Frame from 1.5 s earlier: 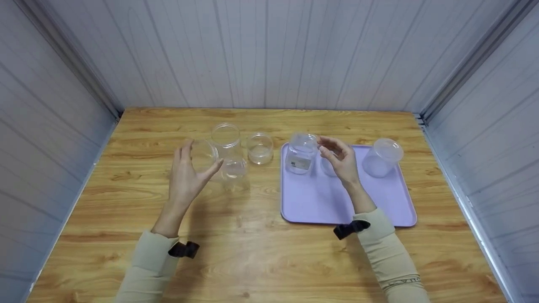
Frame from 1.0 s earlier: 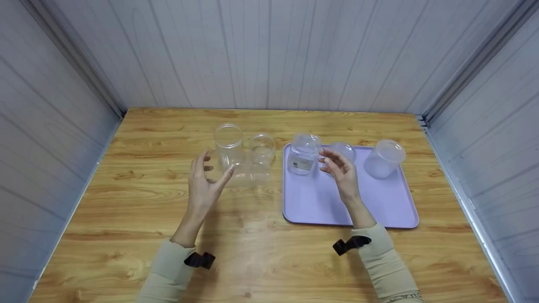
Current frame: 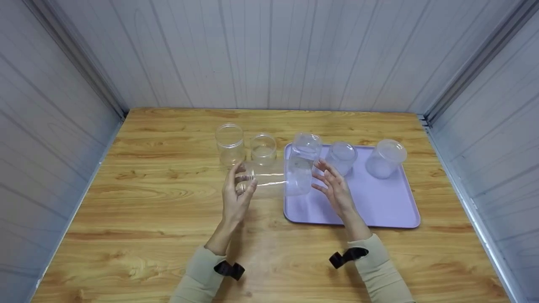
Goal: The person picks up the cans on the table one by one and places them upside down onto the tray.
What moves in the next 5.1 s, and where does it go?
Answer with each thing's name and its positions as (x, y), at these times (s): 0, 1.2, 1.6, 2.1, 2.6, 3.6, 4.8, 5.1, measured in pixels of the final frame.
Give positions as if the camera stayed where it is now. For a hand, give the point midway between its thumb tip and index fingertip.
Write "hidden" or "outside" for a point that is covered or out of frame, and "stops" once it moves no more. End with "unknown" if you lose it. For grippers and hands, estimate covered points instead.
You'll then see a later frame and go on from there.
tall clear plastic can: (277, 178) (293, 183) (297, 183) (306, 179) (309, 180) (328, 183) (360, 187) (368, 187)
left hand: (246, 169) (261, 173) (265, 173) (262, 167) (249, 156) (237, 137) (233, 133) (233, 132)
right hand: (320, 164) (319, 171) (322, 171) (334, 171) (336, 167) (338, 168) (360, 170) (367, 171)

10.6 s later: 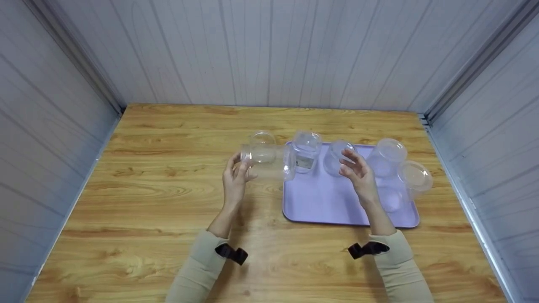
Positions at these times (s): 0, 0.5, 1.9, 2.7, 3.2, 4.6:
medium clear plastic can: (268, 162) (278, 167) (302, 178) (304, 180) (312, 182) (332, 193)
left hand: (242, 155) (253, 160) (277, 170) (274, 169) (269, 166) (266, 141)
right hand: (341, 157) (331, 161) (316, 171) (317, 174) (323, 174) (328, 184)

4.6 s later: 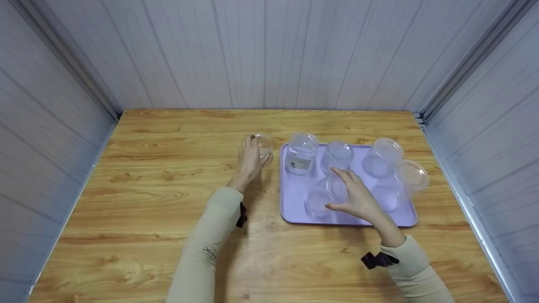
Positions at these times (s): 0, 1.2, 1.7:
medium clear plastic can: (329, 194) (348, 195) (349, 195)
right hand: (326, 185) (341, 184) (342, 183)

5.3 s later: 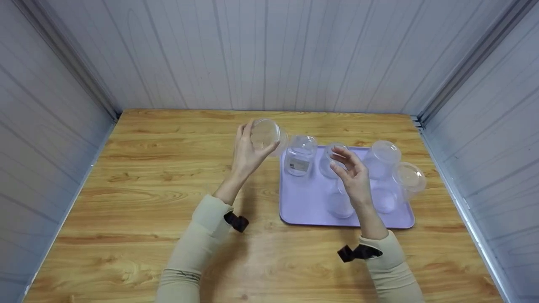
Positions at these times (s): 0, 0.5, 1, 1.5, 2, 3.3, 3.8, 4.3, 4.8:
short clear plastic can: (269, 138) (278, 146) (287, 155) (295, 163) (297, 169) (299, 174) (303, 180) (303, 190) (302, 197)
left hand: (263, 129) (268, 138) (273, 147) (279, 155) (283, 160) (271, 162) (264, 161) (259, 162) (255, 162)
right hand: (331, 155) (325, 153) (316, 154) (311, 157) (306, 160) (304, 167) (299, 175) (294, 185) (294, 191)

